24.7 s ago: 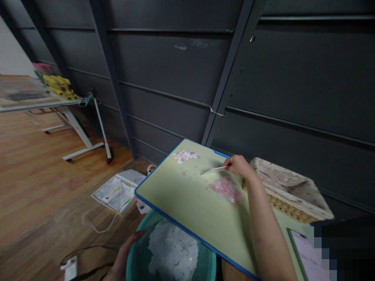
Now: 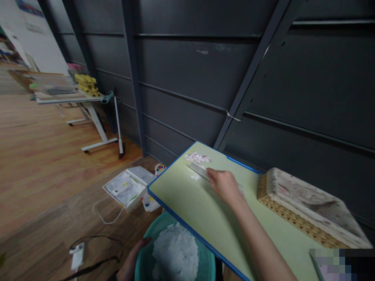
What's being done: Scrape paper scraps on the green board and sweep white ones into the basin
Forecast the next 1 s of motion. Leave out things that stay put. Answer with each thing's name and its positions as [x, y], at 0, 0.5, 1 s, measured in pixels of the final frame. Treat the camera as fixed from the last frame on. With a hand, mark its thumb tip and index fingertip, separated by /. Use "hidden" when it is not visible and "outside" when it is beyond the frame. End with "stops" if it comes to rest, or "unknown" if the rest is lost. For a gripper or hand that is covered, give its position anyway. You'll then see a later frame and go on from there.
white scraper card: [200, 170] [193, 180] [188, 197]
small white paper scraps: [195, 177] [189, 192] hidden
left hand: [151, 237]/[157, 244] [145, 232]/[154, 233] [144, 228]/[149, 232]
right hand: [211, 175]/[207, 175] [210, 194]/[201, 185] [209, 216]/[196, 205]

